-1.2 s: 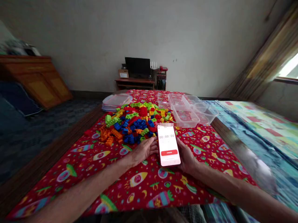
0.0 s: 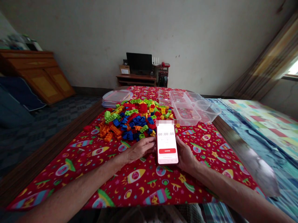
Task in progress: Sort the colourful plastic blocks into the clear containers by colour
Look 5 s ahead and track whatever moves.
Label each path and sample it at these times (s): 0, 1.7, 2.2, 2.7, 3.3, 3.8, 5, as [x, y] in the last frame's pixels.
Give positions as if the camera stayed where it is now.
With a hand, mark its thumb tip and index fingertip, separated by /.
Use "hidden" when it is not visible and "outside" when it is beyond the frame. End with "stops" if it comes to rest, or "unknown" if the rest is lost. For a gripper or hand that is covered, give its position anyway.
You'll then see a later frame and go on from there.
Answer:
pile of colourful plastic blocks: [135, 120] [135, 120] [135, 120] [135, 120] [137, 117] [137, 121] [141, 123]
left hand: [157, 144]/[162, 141] [155, 145]/[161, 142] [146, 137]/[153, 137] [138, 138]/[143, 126] [144, 126]/[150, 120] unknown

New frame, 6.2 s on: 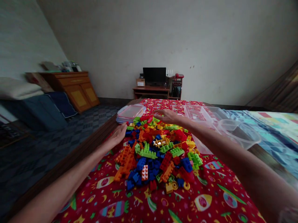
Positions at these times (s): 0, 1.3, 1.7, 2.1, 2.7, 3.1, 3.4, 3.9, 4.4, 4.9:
pile of colourful plastic blocks: [157, 152] [159, 148] [159, 149] [158, 147] [159, 147] [157, 149] [158, 148] [159, 149] [160, 148] [160, 145]
left hand: [126, 125]/[129, 123] [144, 170]/[139, 146] [120, 158]/[118, 136] [127, 150]/[130, 138] [135, 150]/[138, 138] [138, 164]/[144, 145] [149, 186]/[158, 170] [146, 140]/[148, 128] [136, 137]/[140, 131] [143, 131]/[146, 128]
right hand: [154, 116]/[152, 114] [168, 168]/[159, 152] [163, 213]/[147, 195] [164, 164]/[156, 158] [168, 170]/[157, 163] [168, 168]/[162, 158] [173, 181]/[164, 174] [176, 170]/[168, 167] [185, 126]/[181, 123] [179, 129]/[177, 125]

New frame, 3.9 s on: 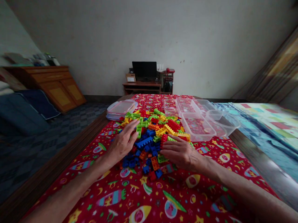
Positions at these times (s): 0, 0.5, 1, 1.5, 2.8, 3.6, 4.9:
long green plastic block: hidden [142, 134] [142, 134] [142, 134] [148, 126] [186, 97] hidden
left hand: [138, 133]/[140, 121] [128, 131]/[132, 126] [135, 124]/[138, 121] [149, 124]/[147, 114] [149, 127]/[151, 124] [149, 124]/[151, 124] [142, 122]/[145, 124]
right hand: [168, 157]/[161, 155] [176, 117]/[171, 115] [170, 120]/[168, 117] [154, 127]/[142, 118] [197, 98]/[197, 98] [186, 104]/[186, 93] [170, 116]/[171, 119]

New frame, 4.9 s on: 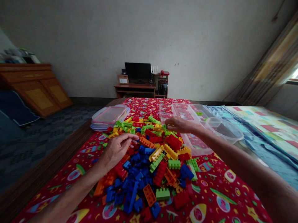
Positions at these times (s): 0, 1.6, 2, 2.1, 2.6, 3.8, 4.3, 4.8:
green plastic block: hidden hidden [166, 125] [166, 125] [166, 125] hidden [201, 106] hidden
left hand: [134, 139]/[138, 140] [135, 139]/[140, 140] [136, 140]/[141, 141] [136, 140]/[141, 141] [136, 142]/[142, 144] stops

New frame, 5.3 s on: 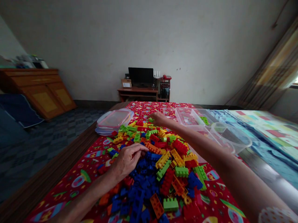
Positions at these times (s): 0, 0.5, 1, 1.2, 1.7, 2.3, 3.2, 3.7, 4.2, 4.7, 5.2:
long green plastic block: [152, 120] [170, 120] [207, 122] hidden hidden hidden hidden hidden hidden hidden hidden
yellow plastic block: hidden hidden hidden hidden [163, 126] [162, 127] [184, 119] [178, 129] [195, 111] [195, 123] [195, 123]
long yellow plastic block: [177, 158] [177, 158] [177, 158] [177, 158] [177, 158] [177, 158] [178, 158] [172, 132] [190, 114] hidden hidden
long yellow plastic block: [163, 160] [163, 160] [163, 160] [163, 160] [163, 160] [163, 160] [163, 160] [163, 160] [163, 155] [165, 146] [149, 131]
left hand: [141, 150]/[149, 152] [142, 151]/[149, 154] [143, 151]/[150, 153] [143, 151]/[150, 153] [143, 151]/[150, 154] [143, 151]/[150, 155] [178, 161]/[182, 158] [173, 137]/[167, 125] [168, 158]/[168, 148] [166, 152]/[173, 139] [154, 126]/[153, 118]
right hand: [154, 123]/[148, 119] [171, 120]/[164, 115] [200, 115]/[194, 115] [177, 124]/[175, 125] [168, 126]/[169, 130] [163, 133]/[162, 131] [182, 123]/[181, 117] [174, 140]/[173, 136] [196, 115]/[193, 113] [177, 137]/[172, 137] [167, 142]/[161, 138]

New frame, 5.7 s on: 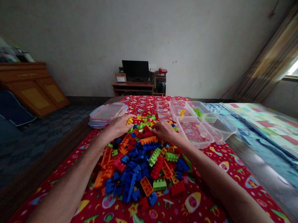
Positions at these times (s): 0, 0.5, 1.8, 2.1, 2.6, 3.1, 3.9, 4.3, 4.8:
small yellow plastic block: hidden hidden [162, 132] [163, 132] [156, 126] [162, 133] hidden hidden hidden
small yellow plastic block: hidden hidden hidden hidden hidden hidden [169, 149] [150, 129] [147, 124]
left hand: [134, 125]/[136, 118] [140, 118]/[140, 110] [163, 144]/[165, 139] [164, 141]/[161, 143] [158, 131]/[158, 122] [164, 129]/[161, 120] [169, 151]/[174, 147] [154, 130]/[154, 129] [151, 125]/[153, 122]
right hand: [153, 129]/[153, 131] [155, 130]/[151, 128] [176, 113]/[176, 116] [179, 146]/[175, 146] [175, 147]/[170, 145] [158, 138]/[156, 133] [173, 110]/[171, 109] [165, 134]/[164, 135] [164, 132]/[161, 133]

